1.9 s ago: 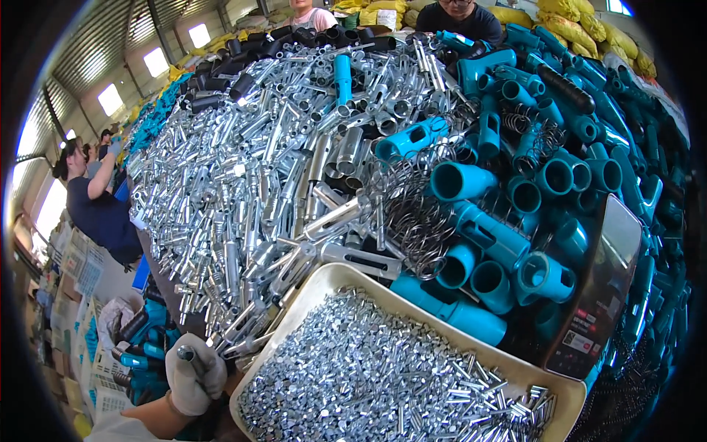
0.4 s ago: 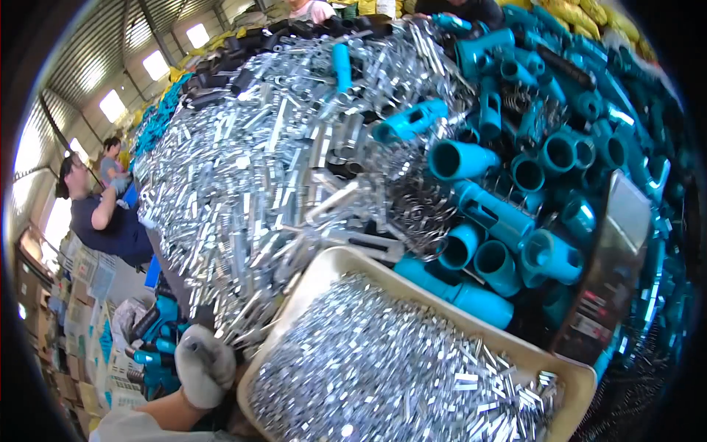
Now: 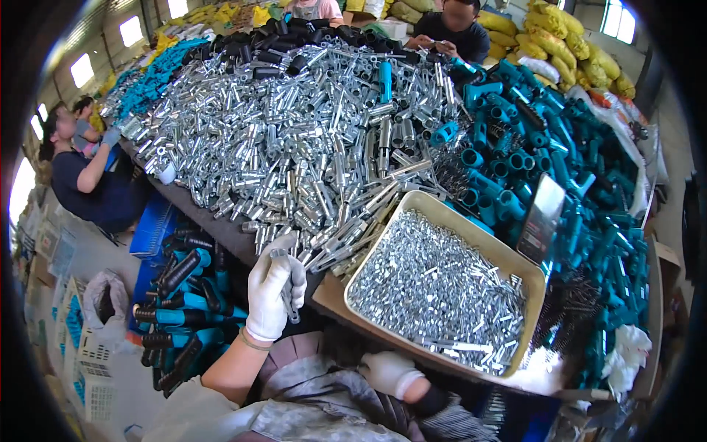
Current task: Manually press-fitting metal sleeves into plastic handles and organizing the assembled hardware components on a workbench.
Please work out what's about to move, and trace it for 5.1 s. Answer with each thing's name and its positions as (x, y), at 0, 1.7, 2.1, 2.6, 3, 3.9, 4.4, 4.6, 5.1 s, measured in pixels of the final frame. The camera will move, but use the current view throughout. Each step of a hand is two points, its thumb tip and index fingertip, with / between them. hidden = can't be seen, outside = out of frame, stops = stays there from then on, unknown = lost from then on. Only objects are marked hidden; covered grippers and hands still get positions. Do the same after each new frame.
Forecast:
slotted metal sleeve assembly: (286, 287) (358, 361) (394, 390) (376, 404) (369, 398) (387, 390) (342, 352) (349, 358) (346, 385)
thin metal plunger rod: hidden hidden hidden hidden hidden (413, 410) (369, 385) (373, 383) (424, 393)
dark coil spring: hidden (380, 394) (389, 401) (401, 409) (406, 402) (418, 385) (376, 339) (386, 345) (386, 387)
left hand: (282, 252)/(294, 239) (335, 318)/(349, 311) (375, 382)/(389, 374) (364, 414)/(376, 399) (362, 409)/(370, 393) (375, 409)/(385, 379) (335, 366)/(343, 342) (343, 374)/(348, 348) (340, 397)/(348, 375)
right hand: (359, 368)/(366, 365) (382, 404)/(377, 385) (409, 410)/(408, 387) (448, 402)/(441, 396) (499, 366)/(504, 362) (424, 413)/(428, 407) (362, 395)/(365, 381) (371, 391)/(375, 381) (429, 399)/(434, 390)

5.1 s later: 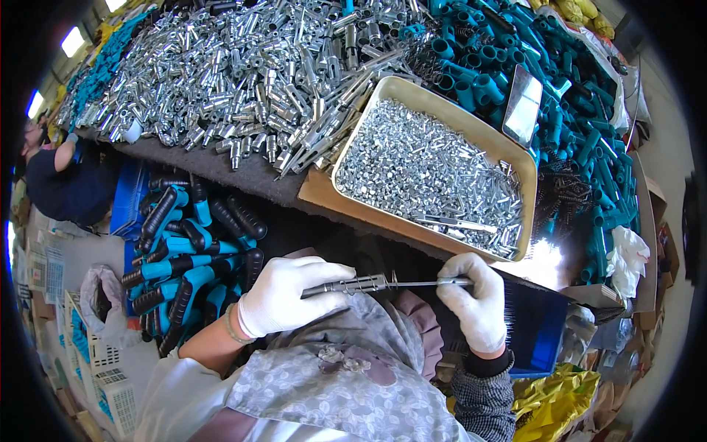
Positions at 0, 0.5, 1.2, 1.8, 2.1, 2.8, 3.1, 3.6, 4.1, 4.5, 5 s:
slotted metal sleeve assembly: (347, 286) (349, 296) (355, 295) (357, 282) (363, 282) (367, 291) (354, 280) (363, 302) (330, 318) hidden hidden
thin metal plunger rod: (433, 283) (418, 290) (410, 292) hidden hidden hidden hidden hidden hidden hidden hidden
teal plastic handle housing: hidden hidden hidden hidden hidden (555, 118) (584, 130) (430, 300) (381, 317) (371, 313) (376, 296)
dark coil spring: (391, 281) (394, 291) (397, 292) (404, 275) (404, 277) (405, 282) (395, 268) hidden hidden hidden hidden
left hand: (344, 303)/(348, 273) (346, 311)/(350, 288) (351, 311)/(355, 286) (354, 301)/(356, 273) (359, 298)/(361, 276) (362, 311)/(363, 284) (353, 297)/(351, 274) (359, 318)/(364, 290) (352, 339)/(362, 306) (381, 335)/(395, 296) (371, 320)/(380, 279)
right hand: (440, 290)/(444, 279) (415, 299)/(418, 283) (401, 300)/(407, 288) (412, 300)/(412, 275) (399, 309)/(397, 279) (551, 128)/(560, 134) (584, 150)/(591, 139) (438, 309)/(434, 283) (386, 330)/(381, 280) (380, 320)/(364, 277) (439, 169)/(440, 168)

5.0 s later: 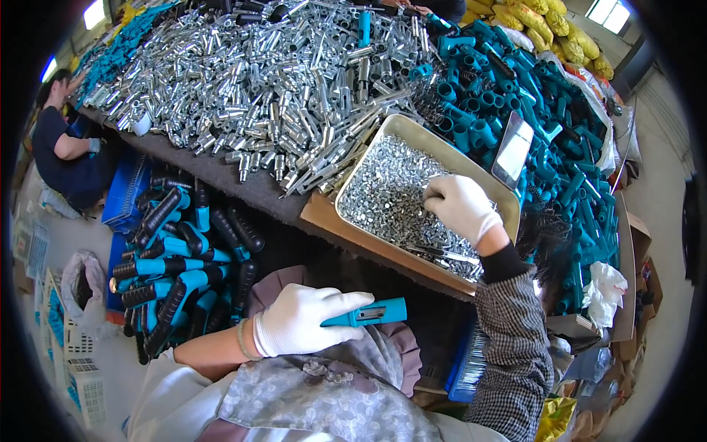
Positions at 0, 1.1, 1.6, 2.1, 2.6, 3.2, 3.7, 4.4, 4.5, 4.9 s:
teal plastic handle housing: (365, 314) (352, 310) (358, 296) (356, 294) (370, 297) (368, 304) (369, 312) (374, 294) (372, 291) (372, 269)
left hand: (358, 336)/(370, 299) (358, 324)/(356, 301) (344, 314)/(357, 282) (335, 315)/(350, 279) (344, 315)/(362, 280) (356, 311)/(384, 264) (358, 330)/(379, 278) (355, 314)/(369, 286) (356, 312)/(367, 281) (357, 295)/(361, 268)
right hand: (430, 204)/(431, 203) (370, 308)/(372, 292) (372, 277)/(378, 261) (400, 188)/(397, 184) (439, 228)/(441, 223) (376, 314)/(387, 294) (386, 323)/(380, 297) (439, 225)/(440, 222) (452, 223)/(451, 219) (484, 252)/(470, 240)

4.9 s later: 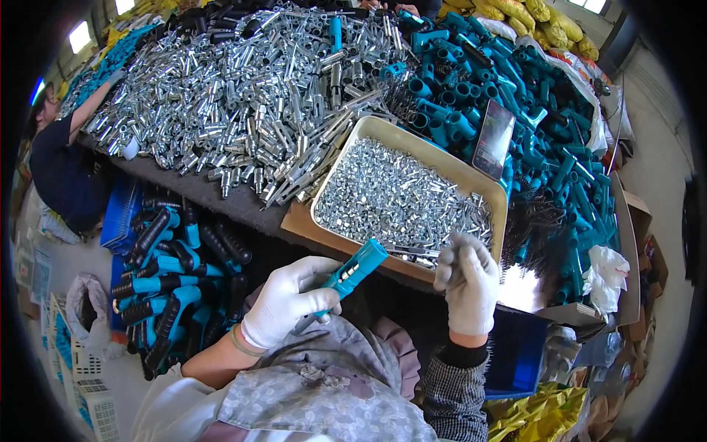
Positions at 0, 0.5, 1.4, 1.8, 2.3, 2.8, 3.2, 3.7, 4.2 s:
slotted metal sleeve assembly: hidden hidden hidden hidden hidden (288, 326) (245, 321) (206, 275) (173, 227)
teal plastic handle housing: (351, 273) (343, 271) (347, 288) (334, 304) (315, 338) (342, 336) (290, 314) (248, 321) (212, 232)
left hand: (337, 300)/(342, 272) (329, 299)/(334, 270) (329, 319)/(336, 284) (318, 324)/(332, 291) (305, 353)/(308, 318) (255, 296)/(265, 277) (274, 63)/(267, 57) (291, 68)/(288, 54) (271, 71)/(268, 57)
right hand: (465, 245)/(450, 235) (371, 297)/(371, 289) (338, 303)/(349, 270) (329, 321)/(347, 277) (320, 350)/(320, 325) (340, 353)/(349, 328) (299, 325)/(296, 307) (248, 322)/(247, 319) (210, 232)/(224, 235)

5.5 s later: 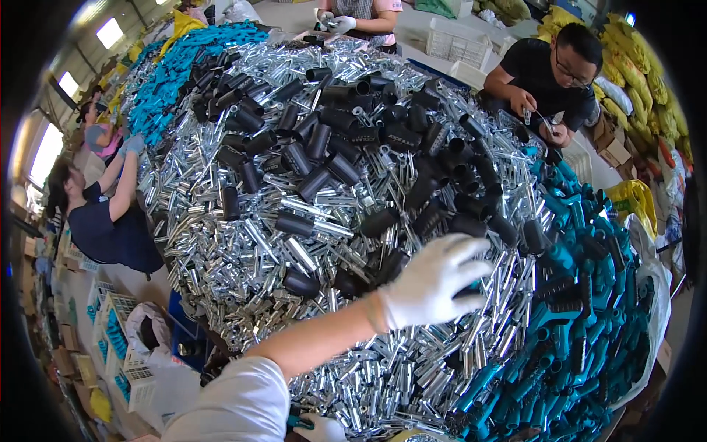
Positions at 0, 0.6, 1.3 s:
bunch of black plastic sleeves: (403, 193) (390, 242) (417, 321)
left hand: (474, 275)/(475, 249) (323, 135)/(309, 122) (481, 281)/(488, 249)
right hand: (299, 427)/(302, 421) (296, 426)/(301, 416) (290, 423)/(296, 408)

